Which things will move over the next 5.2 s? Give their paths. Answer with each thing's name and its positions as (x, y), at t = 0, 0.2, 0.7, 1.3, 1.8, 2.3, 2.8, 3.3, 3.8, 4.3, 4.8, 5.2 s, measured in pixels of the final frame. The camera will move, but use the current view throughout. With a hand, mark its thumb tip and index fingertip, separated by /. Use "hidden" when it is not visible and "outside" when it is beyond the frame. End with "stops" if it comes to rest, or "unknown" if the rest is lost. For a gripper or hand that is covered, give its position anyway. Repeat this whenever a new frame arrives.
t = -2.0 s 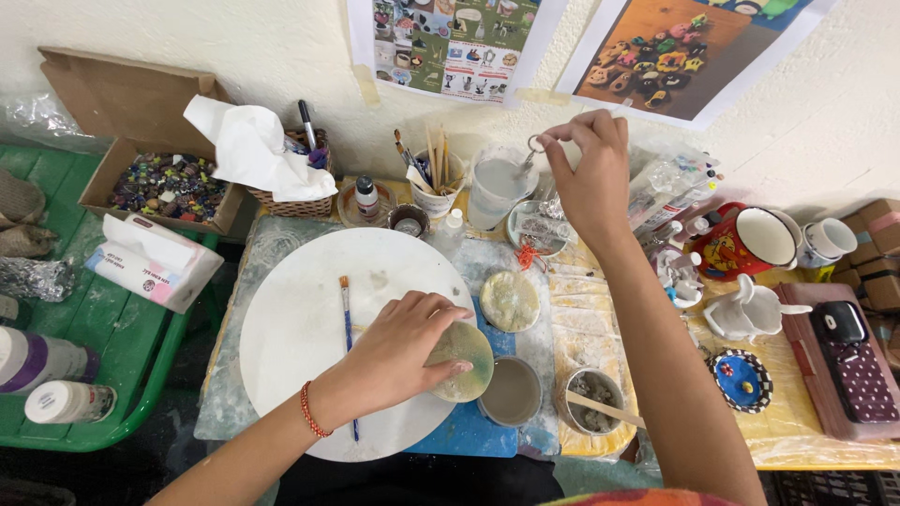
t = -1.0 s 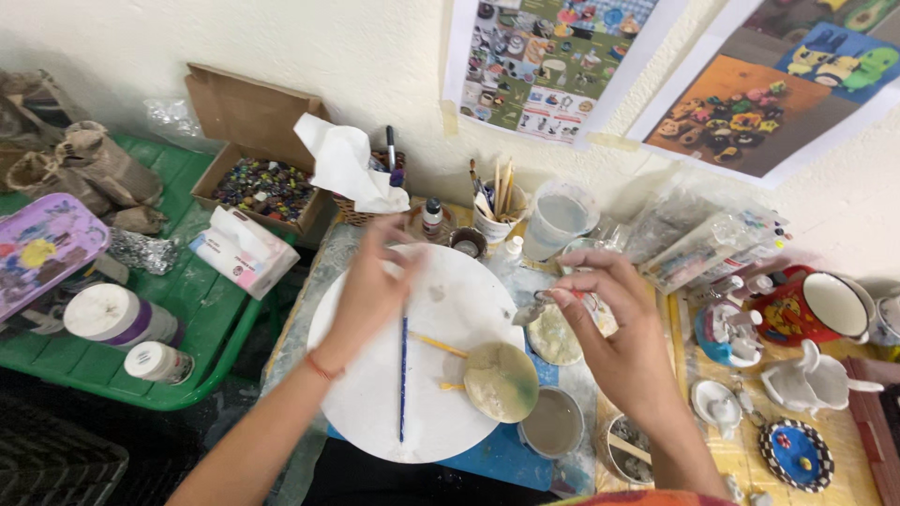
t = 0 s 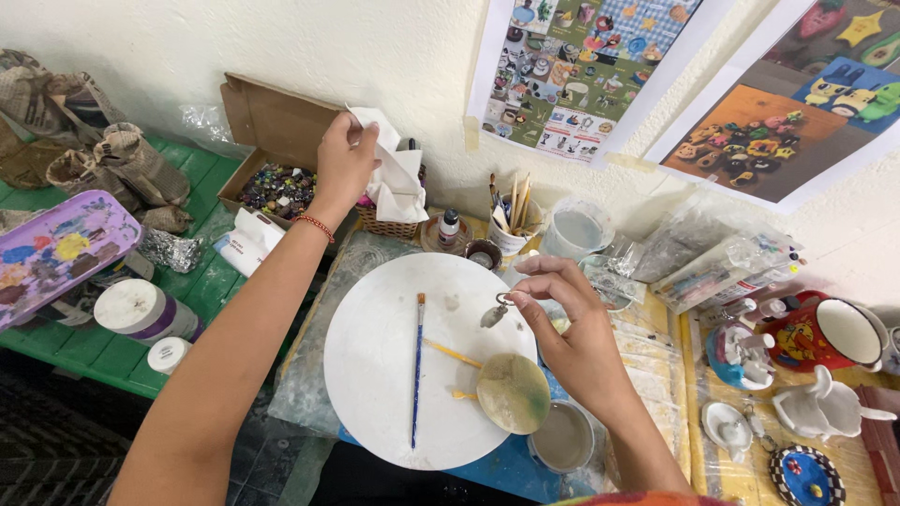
small grey clay keychain with metal ring: (494, 315) (499, 315) (495, 309) (429, 224) (426, 224) (424, 225) (489, 342) (535, 396) (549, 426) (541, 430) (535, 435) (529, 438)
white paper tissue: (380, 148) (378, 138) (380, 112) (375, 113) (340, 118) (333, 133) (488, 354) (521, 424) (532, 446) (524, 442) (527, 452) (516, 452)
left hand: (376, 124)/(373, 128) (377, 114)/(370, 128) (369, 92)/(380, 97) (347, 97)/(363, 97) (292, 83)/(312, 82) (254, 110)/(303, 94) (452, 332)/(491, 319) (518, 415)/(534, 379) (518, 423)/(536, 402) (516, 439)/(537, 416) (509, 447)/(534, 423) (501, 425)/(531, 424)
right hand: (516, 300)/(516, 295) (517, 298)/(517, 292) (514, 292)/(515, 287) (422, 172)/(415, 180) (404, 194)/(411, 195) (440, 173)/(439, 183) (517, 284)/(513, 282) (557, 362)/(554, 354) (568, 441)/(583, 398) (537, 464)/(556, 454) (530, 459)/(545, 450) (560, 461)/(568, 456)

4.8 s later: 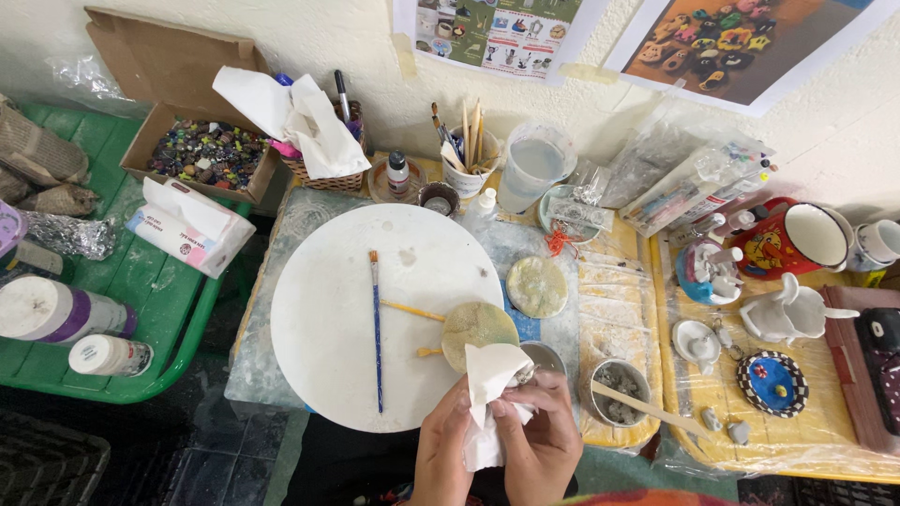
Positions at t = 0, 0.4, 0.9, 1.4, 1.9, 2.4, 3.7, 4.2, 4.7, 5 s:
small grey clay keychain with metal ring: (497, 380) (492, 384) (494, 391) (497, 414) (500, 426) (509, 414) (560, 378) (566, 380) (588, 386) (591, 385)
white paper tissue: (492, 396) (481, 397) (479, 390) (484, 411) (494, 425) (492, 410) (391, 324) (480, 244) (507, 210) (489, 208)
left hand: (469, 398)/(496, 368) (459, 377)/(493, 369) (445, 373)/(482, 354) (448, 387)/(482, 373) (451, 394)/(487, 385) (449, 386)/(482, 372) (378, 320)/(397, 307) (457, 249)/(477, 251) (511, 244)/(513, 241) (509, 237)/(507, 223)
right hand: (495, 404)/(508, 394) (526, 401)/(534, 395) (543, 401)/(557, 382) (547, 392)/(524, 367) (564, 395)/(569, 376) (570, 406)/(571, 392) (608, 379)/(615, 372) (612, 378)/(624, 374) (635, 384)/(645, 382) (628, 386)/(639, 379)

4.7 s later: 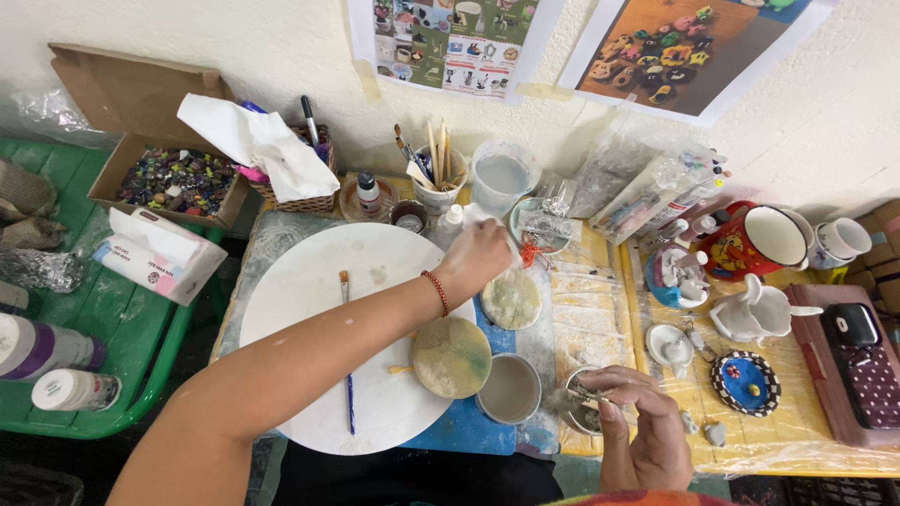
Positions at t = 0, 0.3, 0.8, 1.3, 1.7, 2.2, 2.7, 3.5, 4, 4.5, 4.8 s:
small grey clay keychain with metal ring: (560, 401) (563, 399) (557, 392) (519, 426) (497, 440) (471, 456) (421, 440) (441, 414) (445, 425) (450, 432) (457, 433)
large round yellow-green sponge: (451, 357) (451, 357) (451, 357) (451, 357) (451, 357) (451, 357) (474, 370) (491, 450) (480, 452) (488, 441) (483, 473)
left hand: (488, 258)/(490, 254) (486, 251)/(484, 237) (497, 310)/(529, 277) (481, 440)/(512, 411) (477, 444)/(513, 422) (453, 474)/(475, 437) (422, 465)/(423, 421) (440, 435)/(448, 393) (445, 448)/(458, 403) stops
right hand: (605, 396)/(614, 394) (599, 398)/(609, 391) (594, 390)/(607, 381) (561, 401)/(562, 389) (536, 382)/(531, 375) (461, 387)/(468, 323) (470, 397)/(483, 347) (491, 490)/(485, 431) (461, 493)/(468, 435) (473, 480)/(474, 423) (453, 498)/(465, 464)

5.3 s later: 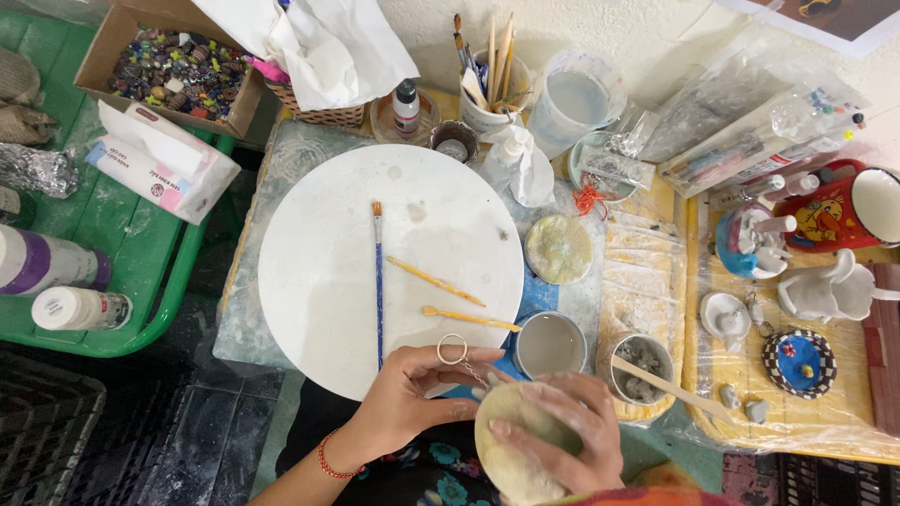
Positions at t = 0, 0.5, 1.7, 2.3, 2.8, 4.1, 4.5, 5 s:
small grey clay keychain with metal ring: (489, 387) (491, 398) (491, 387) (492, 392) (492, 406) (490, 383) (483, 351) (495, 375)
large round yellow-green sponge: (527, 441) (534, 450) (560, 441) (556, 445) (566, 439) (524, 460) (533, 443) (539, 444)
left hand: (479, 411)/(496, 354) (482, 419)/(496, 355) (483, 410)/(496, 364) (482, 412)/(499, 367) (480, 424)/(498, 379) (484, 409)/(488, 366) (482, 366)/(492, 335) (490, 384)/(499, 359)
right hand: (492, 446)/(505, 424) (499, 446)/(509, 430) (517, 445)/(530, 419) (512, 444)/(531, 425) (535, 460)/(547, 420) (500, 436)/(502, 437) (489, 450)/(516, 424) (489, 463)/(527, 433)

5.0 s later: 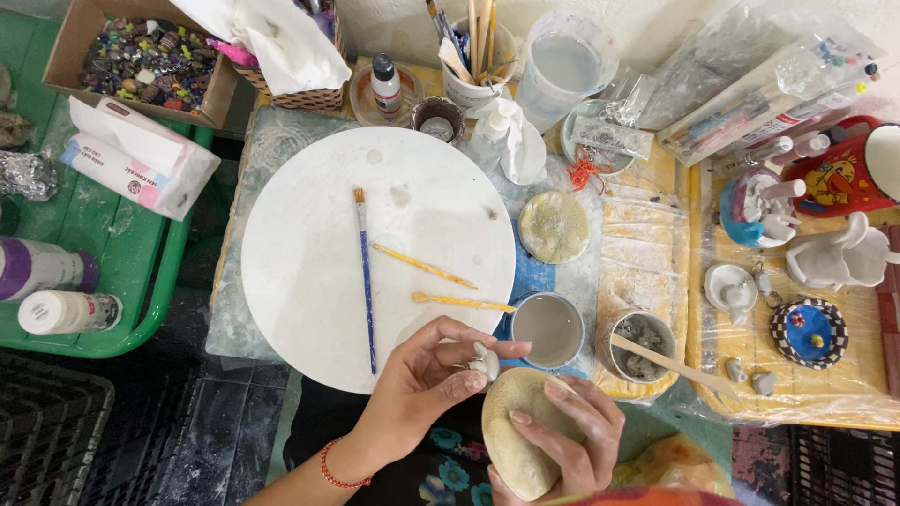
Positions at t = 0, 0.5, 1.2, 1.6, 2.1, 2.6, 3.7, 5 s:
small grey clay keychain with metal ring: (484, 363) (486, 371) (492, 376) (494, 375) (494, 376) (498, 379) (492, 381) (485, 367)
large round yellow-green sponge: (532, 432) (532, 444) (556, 435) (545, 440) (535, 455) (538, 453) (532, 455) (466, 311)
left hand: (479, 372)/(488, 346) (489, 393)/(483, 360) (492, 394)/(487, 366) (495, 395)/(492, 367) (496, 394)/(496, 368) (498, 397)/(498, 369) (490, 403)/(501, 364) (469, 385)/(474, 345)
right hand: (482, 452)/(519, 420) (485, 463)/(512, 431) (510, 450)/(537, 419) (507, 463)/(529, 425) (495, 469)/(516, 442) (492, 476)/(520, 445) (495, 474)/(519, 461) (492, 427)/(524, 394)

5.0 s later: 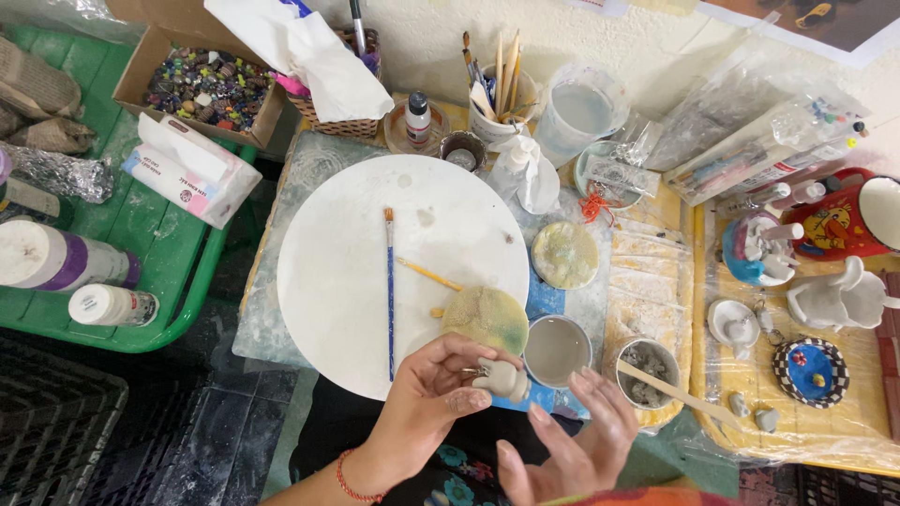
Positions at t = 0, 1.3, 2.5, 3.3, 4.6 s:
small grey clay keychain with metal ring: (501, 379) (500, 372) (517, 415) (520, 427) (489, 420)
left hand: (486, 395)/(491, 358) (489, 394)/(484, 355) (503, 417)/(500, 342) (509, 426)/(511, 346) (469, 423)/(474, 357)
right hand: (506, 437)/(538, 406) (508, 442)/(520, 406) (542, 436)/(580, 394) (528, 447)/(554, 406) (443, 299)/(442, 278)

